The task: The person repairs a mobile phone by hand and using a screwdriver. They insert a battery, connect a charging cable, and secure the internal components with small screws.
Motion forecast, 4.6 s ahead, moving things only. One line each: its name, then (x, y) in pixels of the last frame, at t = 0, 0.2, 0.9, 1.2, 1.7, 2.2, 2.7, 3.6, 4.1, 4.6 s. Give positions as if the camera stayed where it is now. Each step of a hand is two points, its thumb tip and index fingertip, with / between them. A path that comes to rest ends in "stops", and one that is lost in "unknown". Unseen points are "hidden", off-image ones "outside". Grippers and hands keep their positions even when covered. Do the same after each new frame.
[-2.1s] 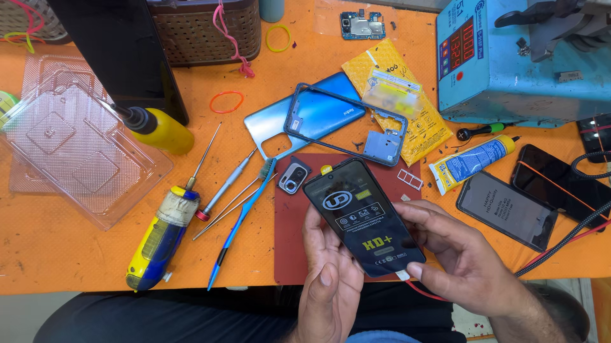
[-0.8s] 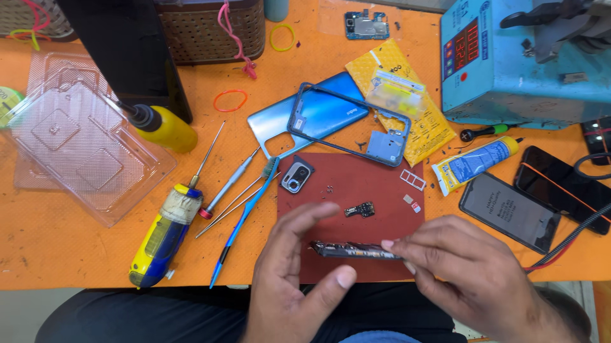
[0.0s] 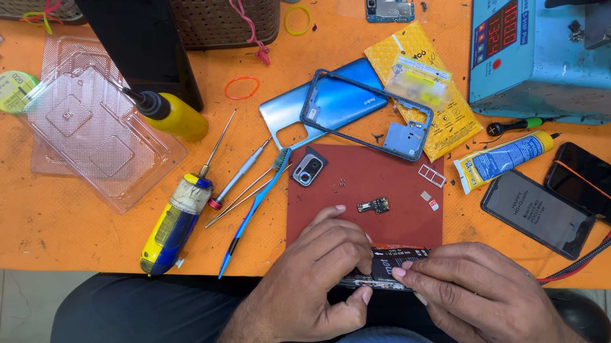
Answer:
opened smartphone with exposed battery: (391, 268) (392, 268) (392, 254) (392, 249) (403, 251) (401, 249) (400, 248) (390, 263) (372, 252) (371, 250)
red charging cable with white plug: (565, 273) (566, 277) (608, 267) (575, 274) (531, 283) (527, 280) (527, 281) (563, 280) outside outside
left hand: (363, 297)/(361, 268) (366, 295)/(364, 273) (369, 261)/(366, 248) (373, 258)/(366, 245) (370, 258)/(365, 242) (368, 255)/(364, 242) (369, 254)/(364, 241) (268, 245)/(259, 209) (245, 243)/(220, 210) (249, 237)/(221, 210)
right hand: (426, 300)/(408, 274) (424, 299)/(411, 274) (407, 261)/(399, 250) (400, 251)/(396, 244) (395, 252)/(387, 249) (398, 248)/(391, 244) (395, 250)/(390, 246) (418, 285)/(418, 261) (378, 272)/(373, 264) (375, 279)/(372, 267)

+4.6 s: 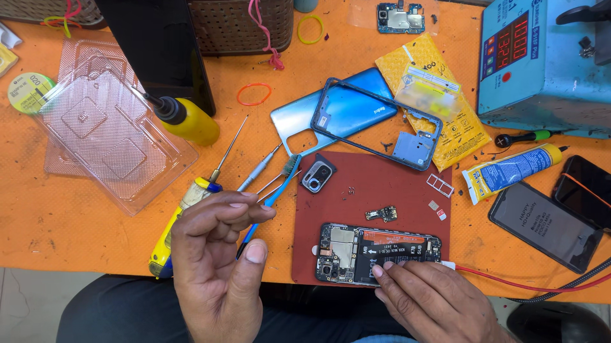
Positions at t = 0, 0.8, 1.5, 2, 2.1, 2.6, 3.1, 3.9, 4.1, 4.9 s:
blue phone mid-frame: (376, 124) (379, 127) (437, 202) (419, 209) (417, 212) (386, 240) (374, 232) (356, 222) (356, 222) (392, 267)
red charging cable with white plug: (530, 288) (530, 288) (530, 288) (530, 288) (530, 288) (530, 288) (530, 288) (558, 286) (555, 286) (504, 287)
left hand: (262, 239)/(235, 213) (357, 170)/(361, 159) (382, 190)/(387, 178) (371, 202)/(374, 195) (374, 202)/(375, 199) (333, 295)/(339, 186) (317, 284)/(318, 200) (307, 282)/(291, 194) (307, 281)/(291, 193) (334, 309)/(349, 233)
right hand: (383, 285)/(380, 273) (463, 262)/(471, 254) (484, 264)/(440, 185) (457, 279)/(395, 223) (435, 290)/(392, 224) (421, 275)/(450, 208) (451, 285)/(507, 218) (438, 287)/(443, 262) (434, 283)/(440, 260) (450, 330)/(466, 241)

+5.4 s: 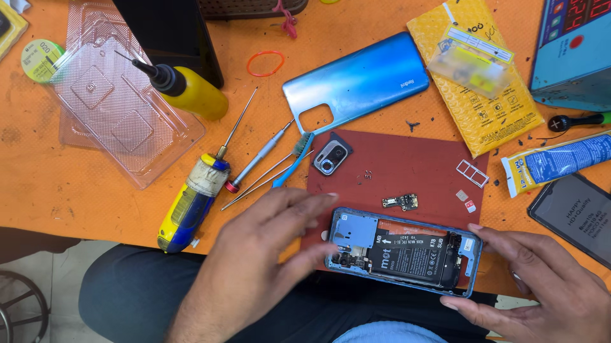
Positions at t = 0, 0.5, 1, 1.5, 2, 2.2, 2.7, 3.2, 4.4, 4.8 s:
opened smartphone with exposed battery: (399, 253) (399, 253) (398, 249) (396, 245) (399, 241) (401, 241) (408, 246) (478, 285) (470, 299) (450, 219)
blue phone mid-frame: (404, 252) (402, 253) (398, 250) (393, 247) (394, 242) (397, 241) (401, 245) (451, 275) (459, 291) (441, 216)
red charging cable with white plug: (516, 277) (512, 276) outside outside outside outside outside outside outside outside
left hand: (332, 256)/(331, 199) (326, 252)/(330, 220) (323, 251)/(327, 217) (321, 251)/(325, 217) (345, 257)/(341, 210) (418, 304)/(423, 253) (479, 287)/(492, 249) (546, 320)/(575, 301) unknown
right hand: (455, 305)/(482, 233) (452, 308)/(474, 232) (455, 308)/(472, 222) (463, 298)/(467, 229) (447, 297)/(462, 222) (448, 289)/(465, 222) (476, 287)/(475, 230) (525, 292)/(542, 262) (499, 234)/(450, 220) (491, 196)/(479, 182)

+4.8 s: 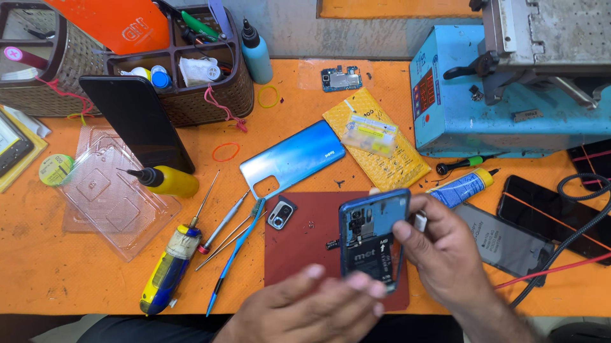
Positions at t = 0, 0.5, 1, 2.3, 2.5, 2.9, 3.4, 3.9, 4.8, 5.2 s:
opened smartphone with exposed battery: (370, 245) (376, 281) (389, 300) (356, 286) stops
blue phone mid-frame: (370, 245) (376, 283) (389, 302) (362, 295) (363, 296) (356, 296) (358, 297) stops
red charging cable with white plug: (535, 275) (515, 276) (526, 270) (522, 267) (505, 273) (499, 274) (498, 279) (497, 280) (495, 286) (491, 283)
left hand: (349, 305)/(370, 300) (394, 296)/(366, 263) (407, 310)/(381, 284) (339, 300)/(341, 279) (343, 296)/(344, 279) (353, 311)/(344, 281) (350, 311)/(343, 283) (337, 319)/(336, 290) (346, 303)/(337, 290) (355, 309)/(343, 291)
right hand: (399, 224)/(391, 215) (388, 287)/(396, 265) (417, 305)/(408, 281) (397, 312)/(402, 262) (384, 305)/(380, 278) (386, 303)/(384, 279) (391, 307)/(384, 283) (394, 310)/(387, 287) (394, 309)/(389, 286) (389, 312)/(384, 288)

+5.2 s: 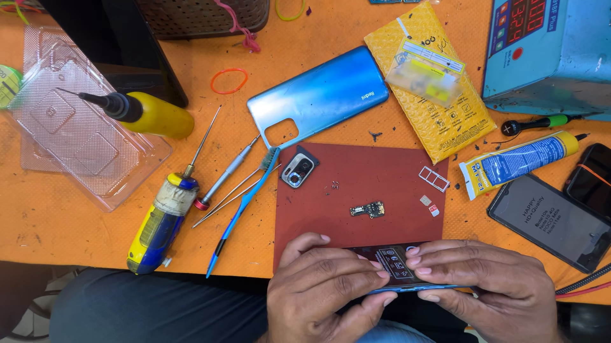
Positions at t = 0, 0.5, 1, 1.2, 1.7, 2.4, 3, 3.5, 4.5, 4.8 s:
opened smartphone with exposed battery: (390, 268) (389, 267) (382, 268) (383, 266) (401, 258) (370, 267) (370, 262) (379, 267) (338, 261) (341, 255)
blue phone mid-frame: (391, 288) (396, 285) (393, 289) (393, 287) (401, 256) (366, 276) (367, 273) (376, 278) (333, 274) (338, 265)
red charging cable with white plug: (578, 293) (605, 286) (608, 285) (609, 289) outside (584, 299) (588, 296) (602, 290) (570, 283) (580, 281)
left hand: (391, 300)/(379, 279) (385, 296)/(375, 276) (386, 301)/(376, 276) (390, 297)/(381, 272) (375, 275)/(369, 242) (342, 259)/(361, 229) (341, 254)/(358, 230) (355, 259)/(368, 233) (320, 258)/(339, 232) (317, 250)/(332, 224)
right hand: (425, 299)/(423, 272) (448, 301)/(440, 272) (458, 298)/(445, 280) (458, 296)/(445, 277) (543, 300)/(545, 245) (392, 317)/(409, 283) (384, 325)/(404, 275) (385, 305)/(402, 267) (405, 338)/(412, 305) (414, 334)/(433, 274)

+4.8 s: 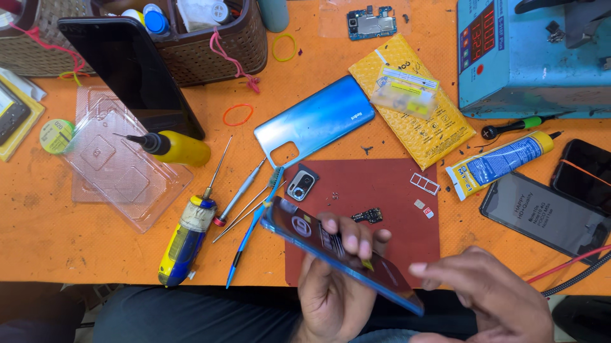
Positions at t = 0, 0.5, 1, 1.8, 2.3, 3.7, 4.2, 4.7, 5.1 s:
opened smartphone with exposed battery: (342, 255) (328, 226) (339, 225) (339, 229) (329, 233) (409, 279) (387, 247) (384, 242) (376, 247)
blue phone mid-frame: (340, 264) (328, 226) (339, 225) (339, 229) (329, 233) (409, 279) (387, 247) (384, 242) (376, 247)
red charging cable with white plug: (559, 267) (569, 270) (565, 264) (569, 262) (474, 311) outside (569, 313) (482, 291) (487, 299)
left hand: (320, 252)/(333, 230) (310, 230)/(302, 202) (319, 229)/(320, 207) (334, 239)/(306, 206) (380, 225)/(355, 190) (393, 283)/(366, 249) (371, 299)/(355, 266) (311, 271)/(296, 258) (317, 268)/(300, 244)
right hand: (419, 331)/(429, 271) (437, 281)/(423, 254) (422, 299)/(409, 282) (421, 288)/(406, 277) outside/(598, 229) outside/(475, 314) (430, 289)/(427, 257) (434, 253)/(417, 239) (430, 250)/(415, 241)

